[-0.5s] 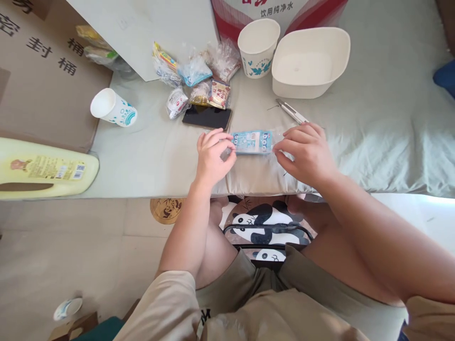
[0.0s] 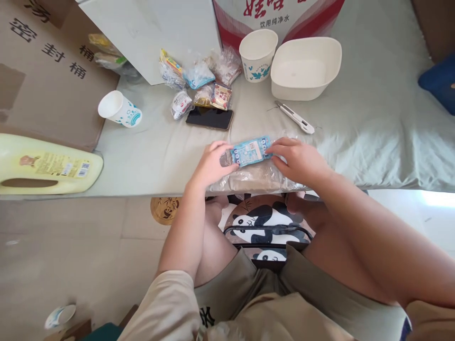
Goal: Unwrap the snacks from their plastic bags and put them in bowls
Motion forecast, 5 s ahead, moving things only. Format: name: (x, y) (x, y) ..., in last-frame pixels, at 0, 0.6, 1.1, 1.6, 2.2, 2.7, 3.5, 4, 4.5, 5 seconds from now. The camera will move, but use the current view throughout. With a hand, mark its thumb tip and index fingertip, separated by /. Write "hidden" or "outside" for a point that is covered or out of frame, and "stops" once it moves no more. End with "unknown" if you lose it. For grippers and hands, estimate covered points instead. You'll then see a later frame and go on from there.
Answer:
blue snack packets: (251, 152) (249, 158) (261, 150) (278, 129) (292, 63) (293, 78) stops
clear plastic bag: (252, 170) (241, 162) (247, 160) (250, 158) (253, 151) (245, 149) (236, 162) (246, 159) (251, 166) (251, 178)
left hand: (234, 163)/(233, 149) (224, 133)/(221, 137) (224, 139)/(220, 141) (221, 137)/(218, 139) (227, 135)/(223, 137) unknown
right hand: (274, 156)/(264, 153) (258, 163)/(240, 147) (257, 160)/(250, 146) (271, 136)/(268, 123) (292, 65)/(298, 44) (264, 146)/(257, 141) (262, 180)/(260, 160) (258, 162)/(253, 152) (281, 147)/(280, 148) (292, 141)/(288, 149)

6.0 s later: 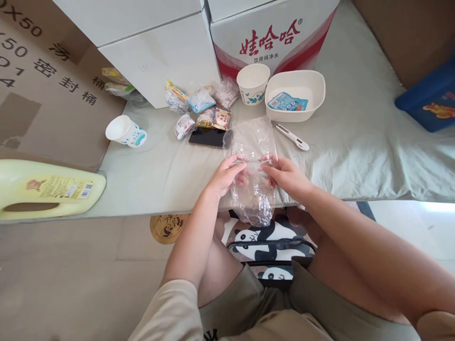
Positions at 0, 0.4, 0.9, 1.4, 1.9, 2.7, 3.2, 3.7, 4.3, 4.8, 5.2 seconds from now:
clear plastic bag: (252, 170) (242, 167) (253, 171) (249, 171) (249, 174) (246, 173) (251, 168) (252, 169) (255, 143) (262, 144) (253, 145)
left hand: (251, 164)/(248, 162) (236, 167)/(232, 163) (236, 170)/(234, 171) (237, 157)/(236, 170) (237, 170)/(236, 160) (236, 157)/(233, 158) (245, 166)/(242, 161) (235, 162)/(235, 168) (249, 150)/(239, 144) (267, 143)/(259, 142) (261, 151)/(248, 153)
right hand: (262, 167)/(259, 163) (278, 157)/(267, 157) (273, 166)/(273, 170) (269, 167)/(264, 177) (270, 155)/(266, 143) (255, 171)/(261, 142) (256, 163)/(261, 164) (265, 154)/(269, 165) (269, 146)/(269, 147) (272, 148)/(274, 134) (266, 145)/(261, 135)

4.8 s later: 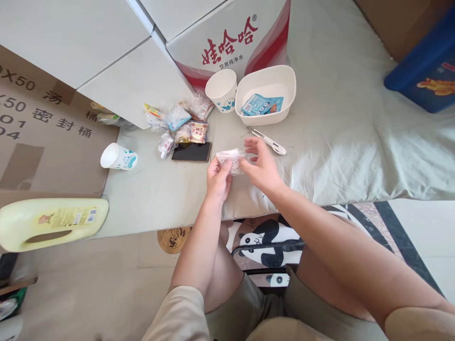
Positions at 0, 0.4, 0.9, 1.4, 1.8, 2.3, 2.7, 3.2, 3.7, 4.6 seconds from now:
clear plastic bag: (230, 159) (222, 162) (214, 73) hidden hidden hidden hidden hidden hidden hidden
red, cream and blue snack packets: (199, 133) (199, 133) (199, 133) (199, 133) (199, 133) (196, 124) (215, 153) (216, 164) (210, 172) (229, 179)
clear plastic bag: (199, 131) (199, 131) (199, 131) (199, 131) (199, 131) (197, 123) (216, 151) (217, 164) (213, 171) (213, 175)
white utility knife: (269, 142) (269, 142) (269, 142) (269, 142) (269, 142) (269, 142) (269, 142) (269, 142) (260, 143) (264, 152)
left hand: (232, 159)/(230, 155) (230, 168)/(222, 168) (212, 90)/(213, 86) (233, 106)/(237, 108) (206, 93)/(206, 97) (190, 128)/(196, 121) (206, 155)/(206, 148) (212, 169)/(202, 157) (210, 181)/(198, 162) (192, 172)/(197, 171)
right hand: (241, 162)/(242, 147) (234, 160)/(229, 150) (228, 155)/(224, 149) (230, 145)/(225, 141) (222, 154)/(217, 153) (221, 161)/(218, 161) (213, 155)/(225, 140) (226, 160)/(230, 158) (264, 155)/(265, 150) (231, 190)/(226, 169)

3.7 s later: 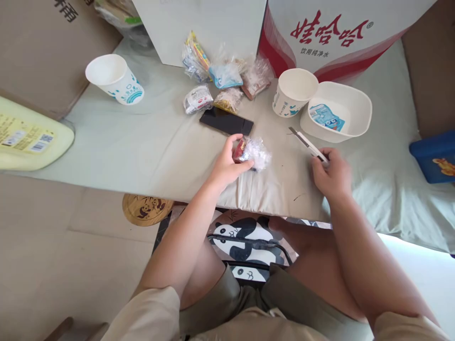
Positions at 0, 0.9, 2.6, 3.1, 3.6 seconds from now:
red, cream and blue snack packets: (250, 153) (277, 170) (264, 169) (266, 170) (314, 152)
clear plastic bag: (255, 153) (260, 158) (257, 183) (255, 181) (258, 177)
white utility knife: (311, 147) (322, 159) stops
left hand: (252, 163)/(243, 138) (248, 146)/(245, 147) (252, 151)/(243, 157) (256, 149)/(247, 157) (238, 144)/(233, 150)
right hand: (311, 160)/(309, 155) (274, 181)/(278, 158) (269, 180)/(266, 162) (270, 181)/(268, 163) (329, 145)/(317, 146)

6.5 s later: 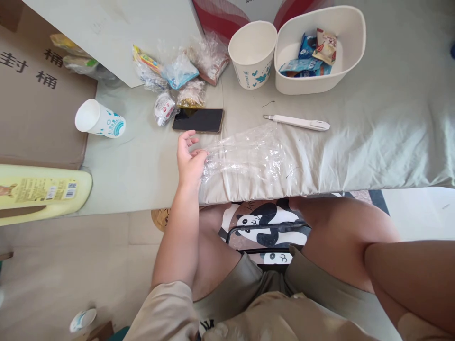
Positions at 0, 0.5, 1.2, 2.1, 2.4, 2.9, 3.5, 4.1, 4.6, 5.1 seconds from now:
clear plastic bag: (249, 161) (240, 159) (232, 176) (240, 174) (239, 168) (232, 175) (254, 194) (239, 152) (231, 159) (236, 155)
left hand: (207, 147)/(195, 133) (212, 143)/(206, 145) (197, 143)/(195, 140) (225, 180)/(223, 160) (214, 170)/(216, 165) (196, 162)/(190, 163) (222, 153)/(216, 153) (227, 141)/(236, 143) (207, 134)/(216, 151) (223, 149)/(219, 147)

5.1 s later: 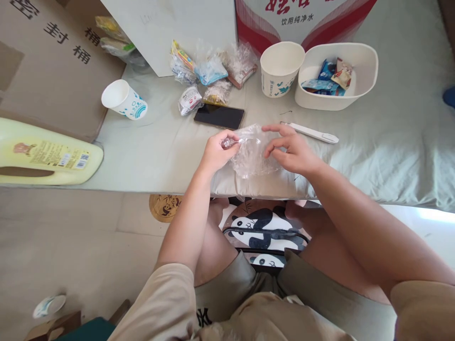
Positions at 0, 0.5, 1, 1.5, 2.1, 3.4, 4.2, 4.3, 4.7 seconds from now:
clear plastic bag: (252, 152) (253, 142) (259, 147) (275, 125) (253, 143) hidden hidden hidden hidden
bagged yellow snack: (217, 93) (217, 93) (217, 93) (217, 93) (217, 93) (217, 93) (212, 86) (256, 105) (263, 131)
left hand: (241, 144)/(237, 142) (244, 139)/(236, 122) (230, 129)/(229, 142) (239, 137)/(233, 134) (252, 141)/(249, 133) (238, 139)/(237, 145) (243, 142)/(241, 146) (244, 139)/(243, 145) (267, 137)/(261, 125)

